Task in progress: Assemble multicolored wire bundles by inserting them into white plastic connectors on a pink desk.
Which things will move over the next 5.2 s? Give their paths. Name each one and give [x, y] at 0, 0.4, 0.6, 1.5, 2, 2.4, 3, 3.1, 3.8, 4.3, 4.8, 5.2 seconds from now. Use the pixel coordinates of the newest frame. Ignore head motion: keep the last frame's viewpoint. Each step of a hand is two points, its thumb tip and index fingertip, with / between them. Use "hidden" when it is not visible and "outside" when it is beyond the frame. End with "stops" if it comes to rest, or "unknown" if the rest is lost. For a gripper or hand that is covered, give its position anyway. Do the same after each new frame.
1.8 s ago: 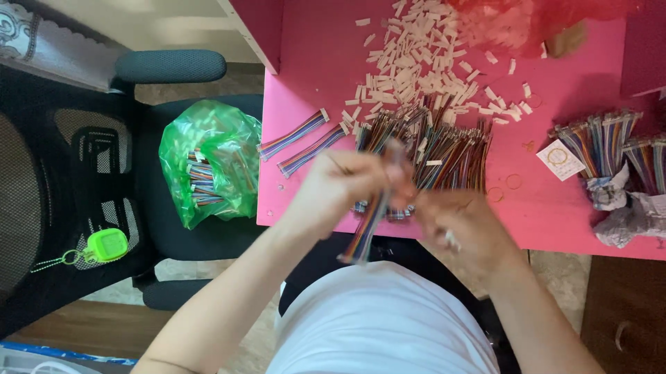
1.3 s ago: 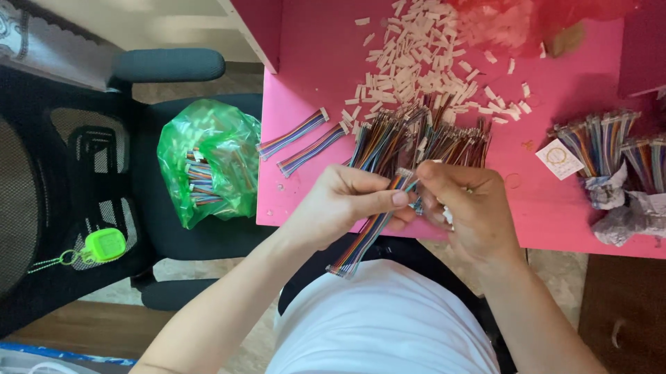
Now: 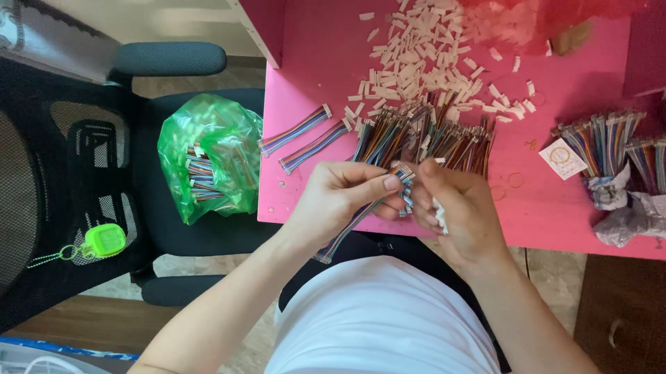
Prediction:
multicolored ribbon wire bundle: [361, 215] [352, 214] [355, 222] [344, 225] [341, 221] [339, 220] [339, 220] [338, 219] [349, 212] [364, 202] stops
handful of white plastic connectors: [440, 215] [426, 202] [426, 204] [449, 215] [453, 215] [455, 215] [459, 212] [458, 204] [449, 197] [447, 198] [442, 200] [440, 202]
left hand: [391, 180]/[401, 184] [381, 184]/[393, 188] [387, 200]/[397, 204] [388, 216]/[388, 226] [388, 212]/[387, 224] [388, 215]/[385, 224] [391, 214]/[387, 224] [390, 213]/[385, 223] [392, 205]/[385, 216] [395, 202]/[384, 216] [383, 203]/[379, 219] [388, 206]/[381, 224]
right hand: [428, 173]/[414, 193] [433, 166]/[398, 162] [422, 177]/[391, 173] [419, 206]/[406, 198] [423, 208]/[410, 199] [419, 207]/[408, 200] [422, 207]/[409, 200] [418, 206]/[408, 200] [414, 200]/[406, 195] [407, 198]/[402, 196] [400, 203]/[396, 201] [402, 204]/[397, 200]

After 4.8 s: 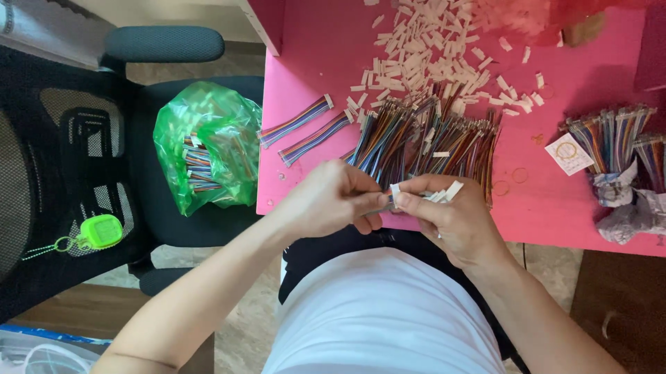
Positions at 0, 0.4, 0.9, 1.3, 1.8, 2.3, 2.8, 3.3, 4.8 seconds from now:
multicolored ribbon wire bundle: [364, 203] [366, 202] [373, 198] [367, 193] [376, 197] [369, 197] [290, 132] stops
multicolored ribbon wire bundle: hidden hidden hidden hidden hidden hidden hidden [379, 167] [371, 215]
handful of white plastic connectors: [444, 196] [442, 198] [446, 197] [439, 195] [448, 195] [439, 194] [450, 195] [416, 215] [452, 193]
left hand: [384, 198]/[381, 215] [390, 202]/[383, 220] [382, 201]/[371, 217] [382, 199]/[372, 208] [384, 196]/[372, 197] [378, 195]/[370, 200] [360, 189]/[345, 170] [387, 205]/[380, 188] [408, 181]/[411, 188]
right hand: [402, 199]/[397, 197] [403, 200]/[399, 196] [407, 197]/[402, 193] [402, 190]/[397, 189] [409, 191]/[401, 190] [401, 193]/[397, 191] [455, 162]/[431, 175] [393, 184]/[389, 202] [430, 162]/[418, 180]

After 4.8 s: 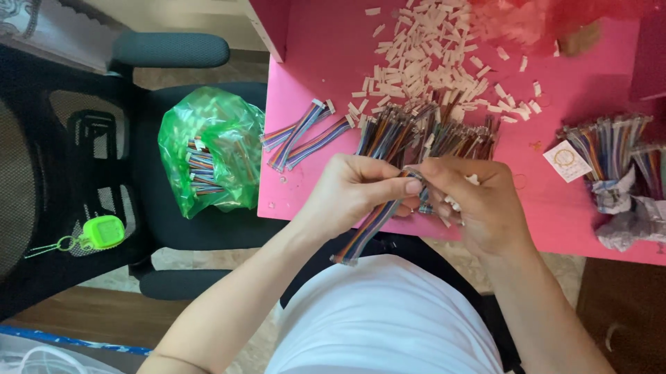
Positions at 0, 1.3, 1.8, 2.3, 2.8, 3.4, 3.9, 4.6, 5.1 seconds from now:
multicolored ribbon wire bundle: [377, 218] [368, 225] [353, 228] [356, 224] [345, 223] [343, 222] [339, 222] [339, 223] [346, 224]
handful of white plastic connectors: [457, 197] [439, 238] [440, 230] [437, 230] [448, 233] [454, 230] [449, 215] [443, 206] [438, 213]
left hand: [413, 185]/[416, 191] [402, 196]/[415, 197] [400, 211]/[403, 222] [398, 206]/[401, 216] [393, 215]/[390, 224] [393, 217]/[390, 225] [393, 217]/[387, 229] [394, 219]/[386, 230] [390, 215]/[382, 233]
right hand: [435, 166]/[423, 184] [427, 209]/[405, 198] [420, 190]/[402, 196] [417, 191]/[401, 188] [423, 210]/[409, 204] [425, 210]/[409, 203] [422, 214]/[407, 206] [415, 211]/[408, 204] [405, 216]/[402, 210]

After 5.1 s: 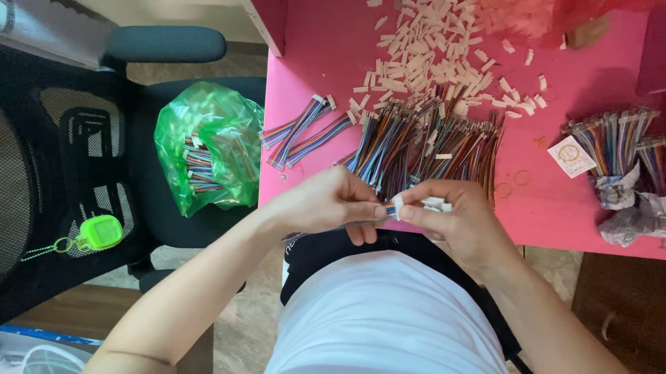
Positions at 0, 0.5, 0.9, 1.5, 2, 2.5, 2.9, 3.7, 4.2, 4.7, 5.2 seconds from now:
multicolored ribbon wire bundle: [343, 219] [367, 196] [364, 194] [299, 134] stops
multicolored ribbon wire bundle: hidden hidden hidden hidden [396, 157] [386, 159] [378, 184] [378, 221] [361, 210] [355, 220] [356, 221]
handful of white plastic connectors: [437, 207] [434, 199] [429, 194] [443, 197] [421, 217] [423, 210] [424, 224] [446, 202] [441, 194] [444, 218] [437, 205]
left hand: [388, 210]/[380, 228] [391, 200]/[378, 210] [388, 199]/[375, 202] [356, 190]/[353, 167] [381, 190]/[377, 157] [380, 152]/[398, 157] [374, 137]/[391, 139] [407, 186]/[419, 189] [396, 175]/[405, 178] [396, 195]/[405, 198] [397, 204]/[402, 210]
right hand: [403, 210]/[401, 204] [407, 196]/[404, 190] [403, 193]/[398, 186] [443, 161]/[421, 169] [400, 188]/[397, 200] [391, 216]/[392, 225] [392, 229]/[387, 229] [426, 152]/[406, 171] [447, 162]/[397, 147] [419, 189]/[403, 180] [417, 199]/[396, 183]

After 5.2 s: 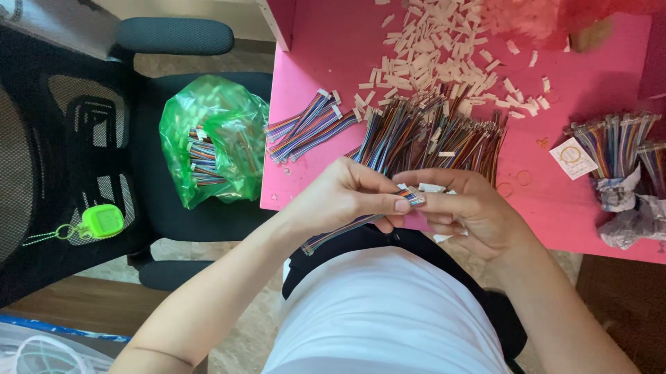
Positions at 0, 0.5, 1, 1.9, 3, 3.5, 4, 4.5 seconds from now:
multicolored ribbon wire bundle: [359, 220] [345, 223] [342, 222] [339, 220] [356, 225] [355, 227] [344, 232] [341, 227]
handful of white plastic connectors: [440, 206] [453, 227] [454, 230] [453, 226] [432, 215] [446, 234] [453, 240] [452, 237]
left hand: [401, 203]/[406, 209] [392, 215]/[392, 220] [395, 216]/[392, 224] [392, 216]/[390, 223] [399, 191]/[404, 200] [399, 199]/[409, 203] [393, 226]/[395, 231] [393, 220]/[392, 228]
right hand: [421, 199]/[400, 184] [427, 205]/[408, 197] [427, 205]/[407, 196] [424, 207]/[408, 196] [412, 181]/[402, 180] [417, 211]/[401, 198] [426, 215]/[409, 209] [425, 212]/[410, 205]

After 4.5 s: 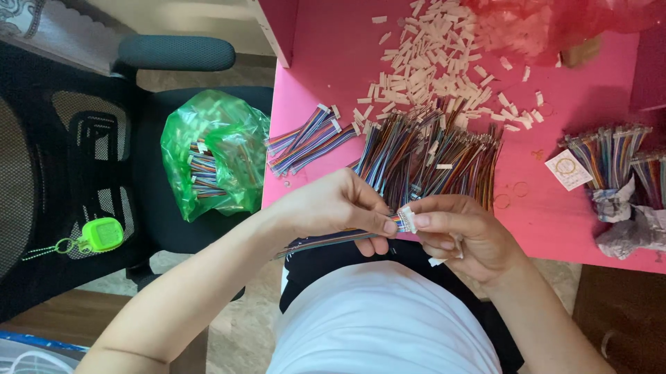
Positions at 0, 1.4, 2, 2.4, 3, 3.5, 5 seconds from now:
multicolored ribbon wire bundle: [341, 237] [340, 225] [367, 201] [330, 178] [320, 149] stops
multicolored ribbon wire bundle: hidden hidden hidden hidden hidden [386, 160] [375, 222]
handful of white plastic connectors: [451, 246] [436, 218] [434, 212] [434, 230] [433, 213] [414, 228] [438, 214]
left hand: [393, 230]/[391, 238] [384, 213]/[383, 229] [390, 208]/[377, 222] [363, 175]/[360, 180] [362, 192]/[352, 182] [379, 195]/[376, 170] [408, 189]/[416, 204]
right hand: [424, 222]/[409, 215] [406, 212]/[401, 205] [411, 199]/[405, 194] [415, 197]/[407, 195] [426, 177]/[406, 185] [398, 196]/[391, 202] [431, 169]/[424, 182]

